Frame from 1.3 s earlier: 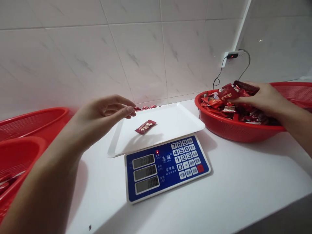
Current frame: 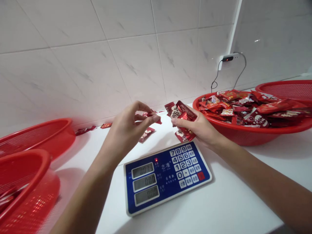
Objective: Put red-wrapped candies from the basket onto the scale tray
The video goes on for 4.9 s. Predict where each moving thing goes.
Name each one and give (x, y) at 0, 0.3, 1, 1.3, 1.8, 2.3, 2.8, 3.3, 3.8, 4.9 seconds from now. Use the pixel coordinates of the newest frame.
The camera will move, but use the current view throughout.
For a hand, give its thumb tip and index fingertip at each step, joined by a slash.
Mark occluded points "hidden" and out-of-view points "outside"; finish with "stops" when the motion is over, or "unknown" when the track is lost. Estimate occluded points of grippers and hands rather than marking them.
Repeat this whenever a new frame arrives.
small red and gold candy: (152, 117) (157, 125) stops
handful of red candy packets: (182, 119) (188, 113) hidden hidden hidden hidden hidden hidden hidden hidden
orange-red candy packet: hidden hidden hidden hidden (183, 94) (141, 116) (138, 128) (140, 134) stops
dark red candy packet: hidden hidden hidden hidden hidden hidden hidden (220, 103) (219, 100) (173, 132)
left hand: (161, 117)/(154, 116) (148, 116)/(143, 108) (132, 106)/(132, 104) (135, 108)/(135, 108) (144, 112)/(142, 104) (137, 120)/(142, 115) (134, 125)/(134, 123) (135, 115)/(134, 111) (133, 109)/(134, 107) (149, 119)/(147, 115)
right hand: (172, 123)/(173, 113) (177, 114)/(181, 107) (222, 104)/(221, 100) (214, 116)/(215, 116) (191, 94)/(192, 96) unknown

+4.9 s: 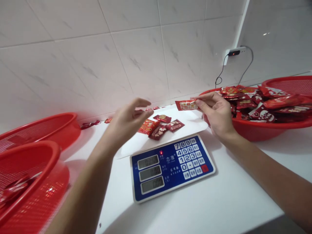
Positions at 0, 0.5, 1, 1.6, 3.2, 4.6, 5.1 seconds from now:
dark red candy packet: (158, 133) (158, 133) (158, 133) (158, 133) (158, 133) (149, 116) (172, 112)
red candy with cream label: (187, 105) (186, 108) (180, 114) (168, 121) stops
left hand: (156, 112)/(153, 109) (148, 102)/(148, 98) (169, 117)/(167, 108) (149, 104)/(149, 103) (159, 122)/(159, 126) (141, 121)/(129, 128) unknown
right hand: (194, 103)/(198, 102) (193, 105)/(197, 104) (190, 107)/(194, 106) (210, 93)/(212, 89) (209, 98)/(203, 98) (245, 99)/(235, 101) (241, 104)/(228, 112)

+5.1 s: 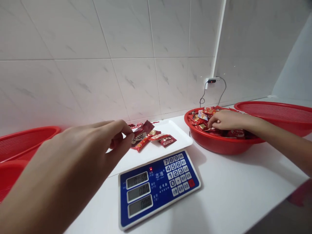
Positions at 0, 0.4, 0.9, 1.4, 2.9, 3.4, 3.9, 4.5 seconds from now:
dark red candy packet: (162, 133) (179, 131) (207, 128) hidden hidden hidden hidden hidden
right hand: (218, 123)/(210, 129) (209, 130)/(213, 128) (208, 129)/(206, 124) (211, 118)/(208, 119) (188, 130)/(178, 131) (189, 130)/(180, 130) (187, 129)/(178, 131) (164, 144)/(155, 142)

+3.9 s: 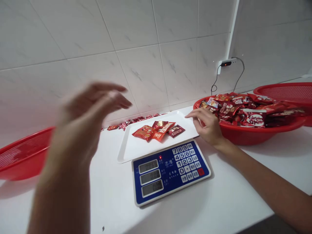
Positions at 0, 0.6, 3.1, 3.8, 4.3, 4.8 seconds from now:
bunch of red and orange candies: hidden (165, 128) (165, 129) (141, 115) hidden hidden
left hand: (116, 95)/(121, 89) (171, 137)/(171, 119) (166, 130)/(170, 128) (143, 115)/(145, 115) unknown
right hand: (195, 118)/(185, 120) (171, 133)/(163, 132) (192, 132)/(185, 133) (215, 112)/(210, 114) (212, 122)/(201, 106) (211, 94)/(213, 92)

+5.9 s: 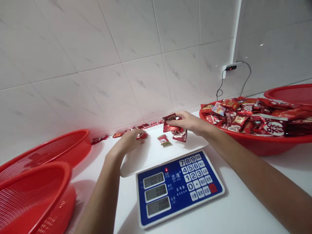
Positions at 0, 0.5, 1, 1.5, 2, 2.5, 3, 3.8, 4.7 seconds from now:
bright red candy: (142, 136) (150, 143) stops
red candy with gold emblem: hidden hidden (167, 123) (163, 123) (166, 122) (162, 124) (167, 129) (173, 136) (173, 136)
maroon candy with white print: (170, 122) (172, 123) (174, 113) (175, 118) (178, 117) (179, 112) (167, 116) (170, 115) (153, 124)
dark red packet with white label: (180, 135) (180, 134) (180, 131) (182, 135) (185, 134) (192, 127) (184, 136) (186, 131) (188, 134)
left hand: (144, 138)/(147, 136) (152, 134)/(153, 135) (169, 130)/(169, 122) (163, 124)/(161, 136) (162, 124)/(162, 133) (161, 126)/(162, 130) (169, 121)/(169, 128) (171, 127)/(165, 114) (152, 123)/(151, 126)
right hand: (165, 123)/(161, 123) (168, 120)/(164, 120) (166, 116)/(165, 120) (163, 121)/(165, 126) (170, 120)/(168, 124) (176, 110)/(177, 120) (165, 109)/(164, 126) (168, 109)/(170, 120) (169, 121)/(169, 126)

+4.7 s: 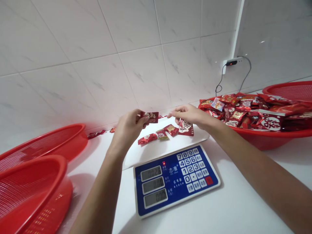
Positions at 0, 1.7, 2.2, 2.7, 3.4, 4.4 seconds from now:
dark red packet with white label: (186, 127) hidden (192, 125) (180, 128) (159, 114) (162, 117)

